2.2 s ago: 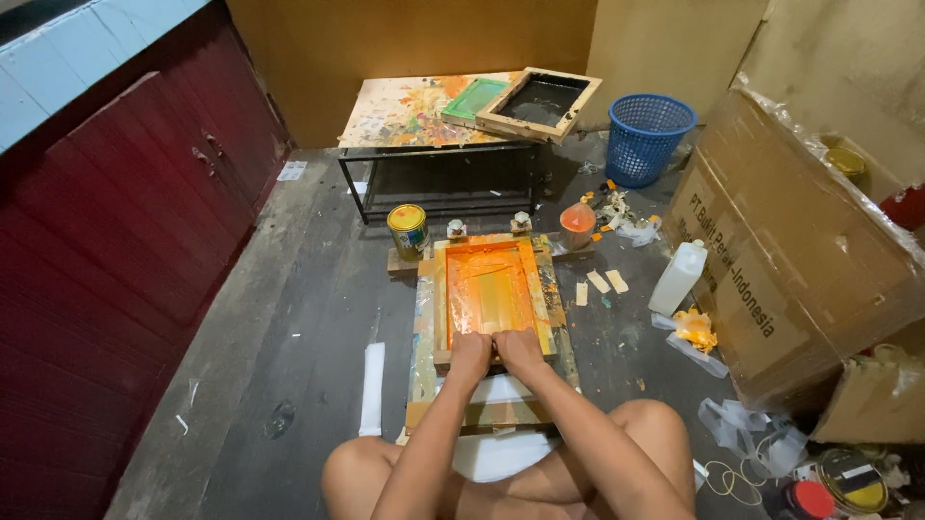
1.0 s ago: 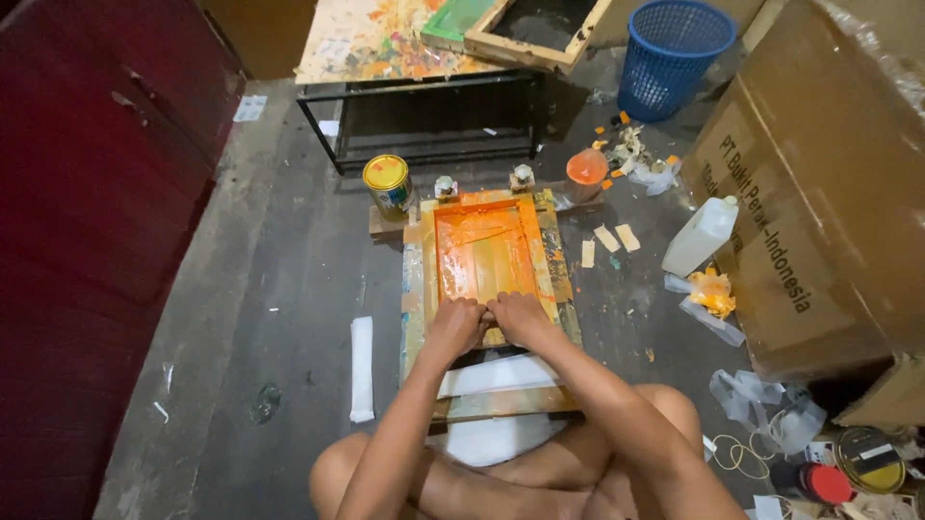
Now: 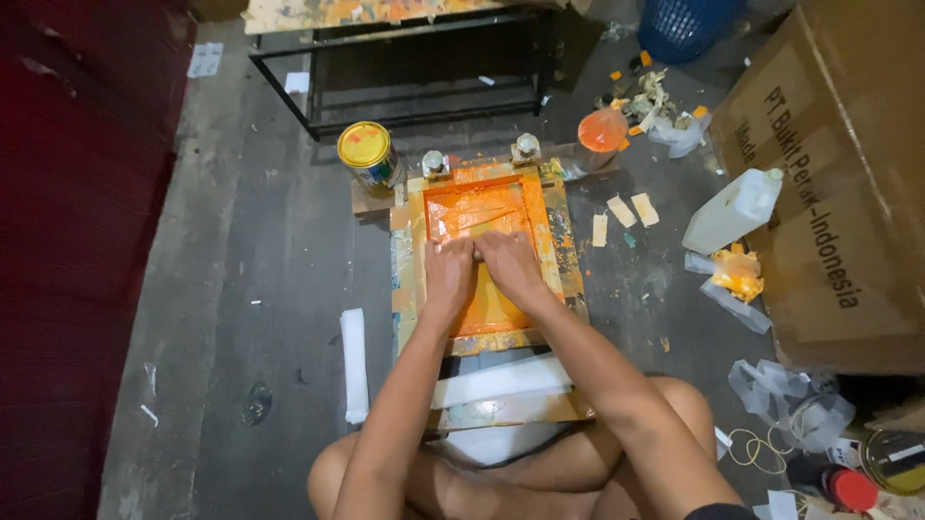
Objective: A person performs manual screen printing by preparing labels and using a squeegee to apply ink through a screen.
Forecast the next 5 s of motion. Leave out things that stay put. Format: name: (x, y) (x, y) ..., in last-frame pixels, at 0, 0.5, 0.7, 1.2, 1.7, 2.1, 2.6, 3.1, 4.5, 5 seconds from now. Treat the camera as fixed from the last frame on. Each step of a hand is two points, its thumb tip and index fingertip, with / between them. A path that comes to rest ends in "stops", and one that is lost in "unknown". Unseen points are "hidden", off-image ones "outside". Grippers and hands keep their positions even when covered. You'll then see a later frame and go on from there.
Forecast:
wooden squeegee: (478, 251) (491, 338) (492, 343) (495, 350) (493, 354) (493, 353) (493, 354) (484, 322) (485, 329) (495, 349)
left hand: (468, 252)/(474, 255) (481, 340)/(484, 342) (478, 352)/(484, 351) (473, 358)/(478, 356) (472, 361)/(478, 358) (476, 361)/(481, 359) (485, 360)/(484, 357) (474, 334)/(474, 328) (472, 330)/(477, 340) (477, 349)/(480, 348)
right hand: (484, 248)/(477, 253) (497, 344)/(493, 350) (505, 346)/(500, 350) (506, 352)/(498, 350) (504, 354)/(496, 353) (506, 353)/(497, 351) (506, 356)/(497, 357) (502, 330)/(494, 323) (498, 331)/(488, 333) (511, 354)/(496, 355)

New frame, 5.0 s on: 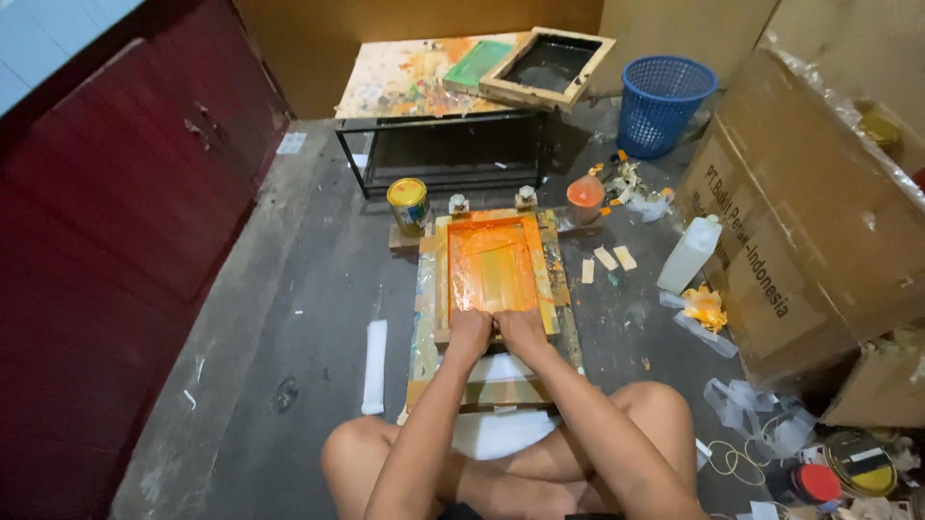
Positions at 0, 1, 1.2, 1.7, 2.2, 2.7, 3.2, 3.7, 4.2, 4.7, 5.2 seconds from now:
wooden squeegee: (494, 321) (490, 330) (490, 331) (487, 326) (484, 303) (479, 236) (484, 260) (493, 315) (496, 325) stops
left hand: (481, 322)/(483, 324) (476, 333)/(480, 337) (482, 340)/(484, 338) (480, 331)/(481, 332) (478, 314)/(477, 313) (473, 238)/(477, 235) (474, 259)/(480, 265) (478, 319)/(483, 321) (479, 329)/(481, 329) stops
right hand: (506, 320)/(496, 325) (500, 328)/(493, 333) (501, 331)/(494, 336) (501, 325)/(490, 325) (506, 304)/(496, 308) (487, 241)/(475, 232) (494, 257)/(483, 262) (510, 324)/(495, 322) (509, 331)/(496, 325) stops

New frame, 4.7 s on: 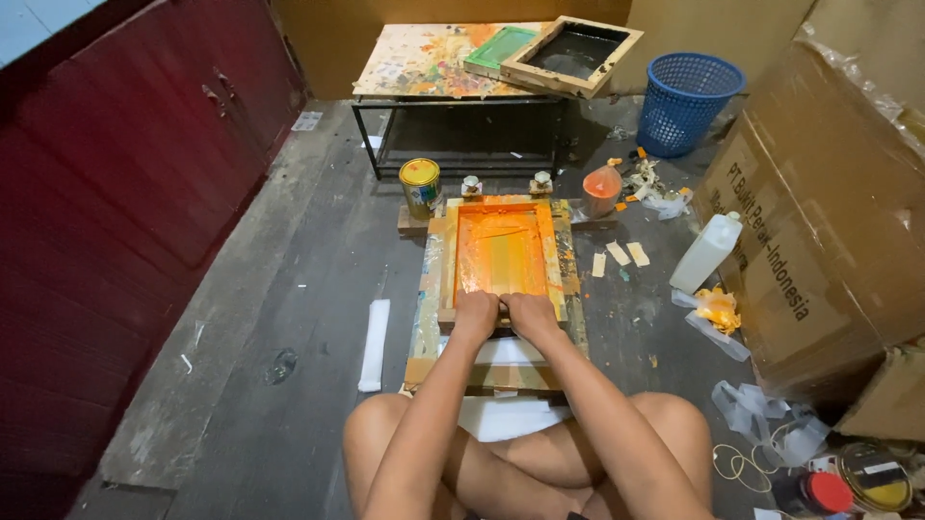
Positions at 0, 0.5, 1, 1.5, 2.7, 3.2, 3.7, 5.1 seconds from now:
wooden squeegee: (503, 305) (499, 305) (496, 303) (490, 280) (494, 258) (496, 297) (494, 304) (491, 306)
left hand: (486, 306)/(487, 307) (485, 308)/(489, 310) (484, 301)/(489, 304) (480, 287)/(476, 289) (481, 260)/(486, 266) (480, 297)/(483, 301) (481, 307)/(483, 307) (487, 316)/(485, 310)
right hand: (516, 312)/(502, 307) (515, 310)/(501, 310) (511, 302)/(499, 307) (507, 284)/(500, 285) (502, 261)/(495, 263) (507, 304)/(499, 303) stops

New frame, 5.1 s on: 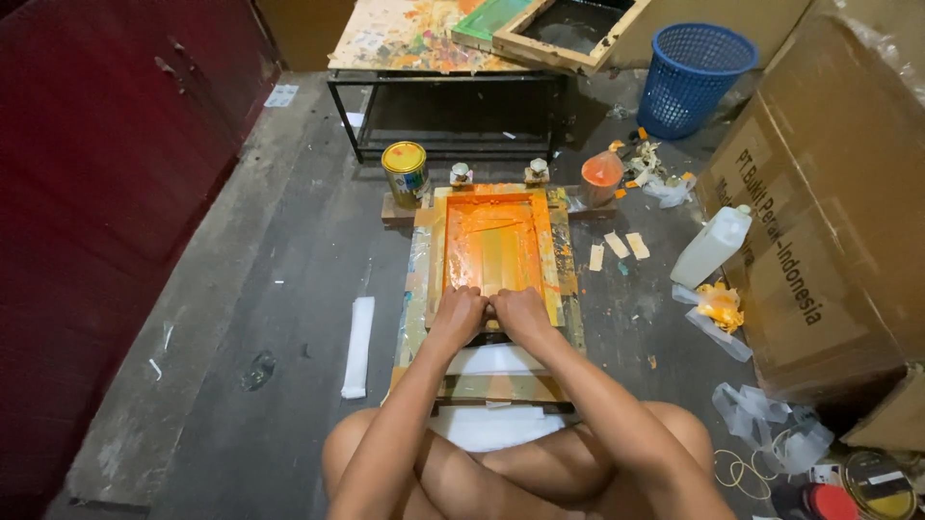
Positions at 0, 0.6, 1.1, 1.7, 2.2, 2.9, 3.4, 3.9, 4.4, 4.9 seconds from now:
wooden squeegee: (490, 306) (487, 234) (489, 214) (492, 258) (498, 297) (502, 307) (500, 308) (495, 309) (493, 294) (488, 215)
left hand: (485, 316)/(483, 310) (480, 237)/(485, 235) (481, 217)/(486, 216) (484, 257)/(485, 265) (481, 306)/(481, 302) (484, 311)/(484, 310) (482, 309)/(484, 312) (484, 315)/(490, 310) (481, 304)/(482, 303) (481, 225)/(487, 215)
right hand: (506, 308)/(496, 308) (508, 246)/(489, 234) (498, 215)/(488, 215) (510, 269)/(497, 263) (515, 311)/(503, 301) (518, 318)/(505, 312) (514, 319)/(505, 310) (514, 318)/(502, 311) (511, 300)/(505, 297) (509, 224)/(492, 217)

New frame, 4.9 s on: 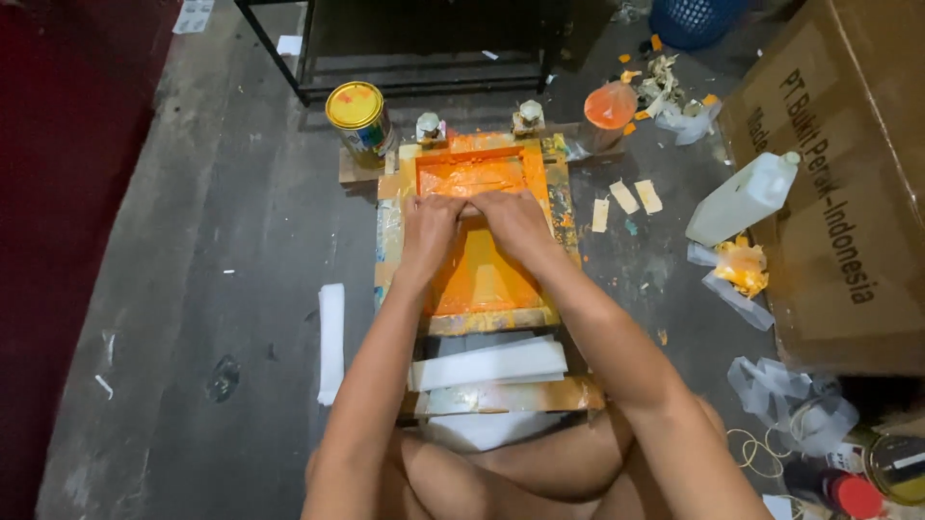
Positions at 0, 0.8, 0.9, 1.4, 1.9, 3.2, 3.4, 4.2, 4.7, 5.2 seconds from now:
wooden squeegee: (470, 208) (472, 221) (474, 236) (486, 294) (488, 318) (484, 330) (485, 328) (470, 214) (474, 201) (483, 287)
left hand: (462, 218)/(469, 205) (460, 223)/(467, 233) (462, 239)/(469, 246) (474, 300)/(473, 301) (470, 329)/(470, 325) (475, 337)/(475, 334) (473, 336)/(471, 334) (459, 216)/(464, 217) (460, 204)/(466, 205) (466, 290)/(471, 296)
right hand: (498, 222)/(476, 214) (494, 230)/(472, 224) (499, 250)/(479, 246) (513, 316)/(492, 297) (509, 335)/(492, 316) (507, 342)/(497, 338) (505, 340)/(497, 338) (490, 219)/(471, 215) (491, 204)/(472, 198) (504, 298)/(487, 291)

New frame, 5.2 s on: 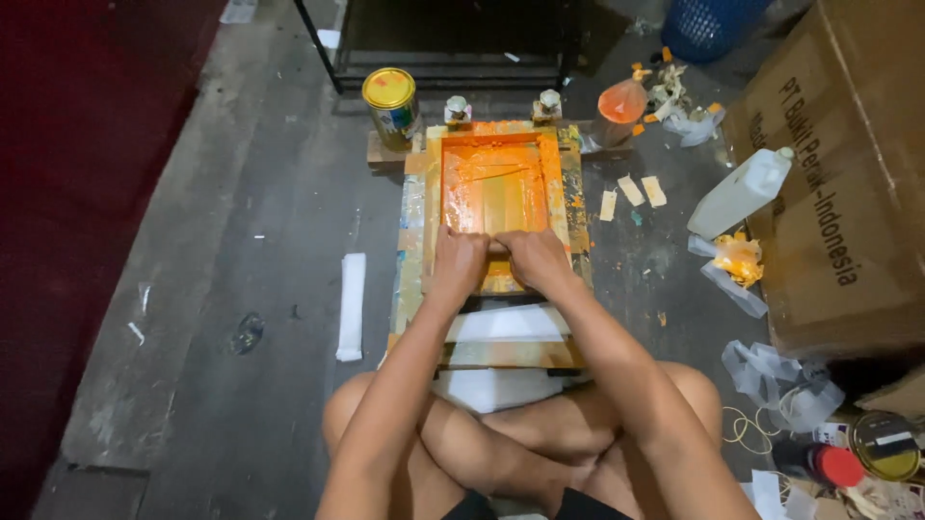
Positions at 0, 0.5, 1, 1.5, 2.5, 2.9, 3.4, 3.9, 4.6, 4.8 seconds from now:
wooden squeegee: (496, 244) (503, 280) (500, 284) (498, 285) (492, 286) (491, 259) (487, 180) (480, 166) (496, 274) (498, 285)
left hand: (480, 247)/(484, 253) (489, 283)/(488, 284) (482, 290)/(485, 289) (481, 292)/(484, 294) (479, 298)/(483, 288) (473, 270)/(484, 259) (477, 189)/(486, 174) (467, 169)/(473, 173) (480, 279)/(481, 275) (485, 291)/(480, 283)
right hand: (515, 253)/(499, 247) (523, 292)/(508, 282) (520, 297)/(508, 286) (518, 293)/(503, 285) (518, 292)/(502, 285) (511, 268)/(505, 269) (499, 184)/(488, 185) (494, 169)/(483, 166) (516, 288)/(500, 276) (516, 301)/(503, 287)

